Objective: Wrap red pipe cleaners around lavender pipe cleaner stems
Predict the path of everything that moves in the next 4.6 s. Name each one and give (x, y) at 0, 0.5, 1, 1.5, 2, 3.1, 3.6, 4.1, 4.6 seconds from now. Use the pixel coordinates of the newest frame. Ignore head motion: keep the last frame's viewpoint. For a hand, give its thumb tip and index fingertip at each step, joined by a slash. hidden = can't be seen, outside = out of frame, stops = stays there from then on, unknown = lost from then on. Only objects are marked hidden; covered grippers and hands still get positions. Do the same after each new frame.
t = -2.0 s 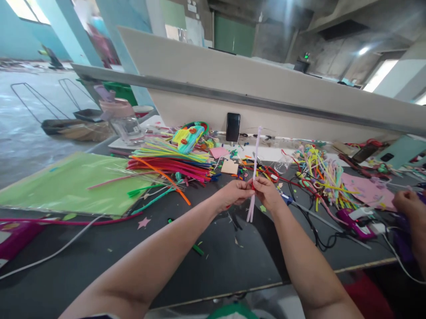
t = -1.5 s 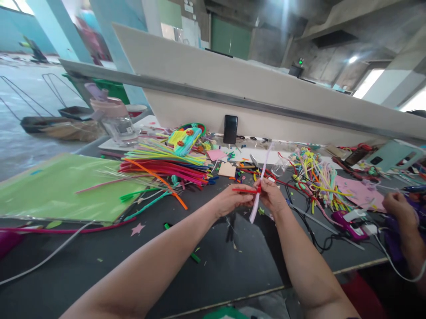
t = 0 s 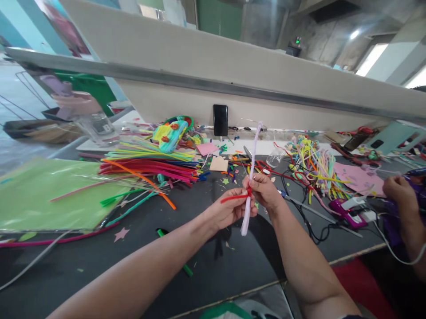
red pipe cleaner: (242, 196) (247, 191) (250, 196) (256, 194) (252, 194) (254, 198) (248, 197) (245, 197) (253, 196)

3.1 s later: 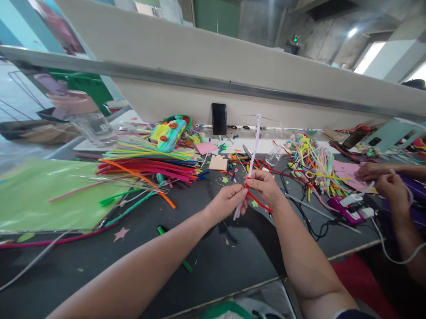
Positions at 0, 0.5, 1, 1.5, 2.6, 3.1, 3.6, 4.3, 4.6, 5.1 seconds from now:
red pipe cleaner: (254, 196) (248, 194) (245, 195) (253, 194) stops

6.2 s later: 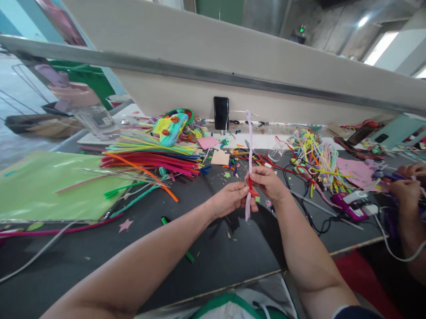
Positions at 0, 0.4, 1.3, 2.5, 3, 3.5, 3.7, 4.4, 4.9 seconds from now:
lavender pipe cleaner stems: (250, 165) (250, 164) (253, 159) stops
left hand: (250, 189)/(255, 194) (249, 188)/(252, 196) (250, 183)/(253, 192) (252, 187)/(249, 200) (252, 187)/(254, 191) (249, 184)/(248, 194) stops

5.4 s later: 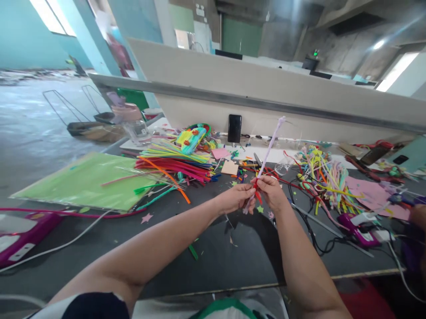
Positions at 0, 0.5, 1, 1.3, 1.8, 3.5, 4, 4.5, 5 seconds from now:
lavender pipe cleaner stems: (264, 165) (256, 169) (247, 176) (245, 177) (247, 175) (245, 173) (245, 174) (247, 175) (246, 177)
red pipe cleaner: (258, 191) (249, 191) (242, 194) stops
left hand: (256, 190)/(255, 197) (249, 190)/(248, 199) (238, 190)/(241, 199) (239, 193)/(243, 200) (240, 196)/(245, 200) (239, 197)/(237, 207) (238, 200)/(234, 207) (239, 194)/(238, 200) (238, 193)/(241, 201)
right hand: (256, 182)/(254, 181) (250, 183)/(246, 184) (243, 186)/(240, 188) (241, 186)/(238, 190) (242, 186)/(239, 189) (239, 188)/(238, 192) (239, 189)/(240, 195) (242, 186)/(240, 186) (241, 187)/(240, 189)

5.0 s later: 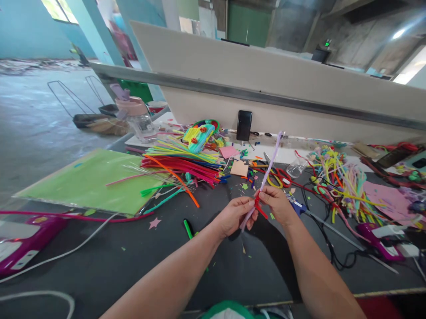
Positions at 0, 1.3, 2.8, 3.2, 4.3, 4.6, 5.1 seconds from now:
left hand: (255, 202)/(258, 210) (254, 199)/(258, 209) (257, 207)/(262, 212) (260, 207)/(260, 217) (260, 210)/(265, 215) (261, 209)/(262, 217) (259, 208)/(260, 217)

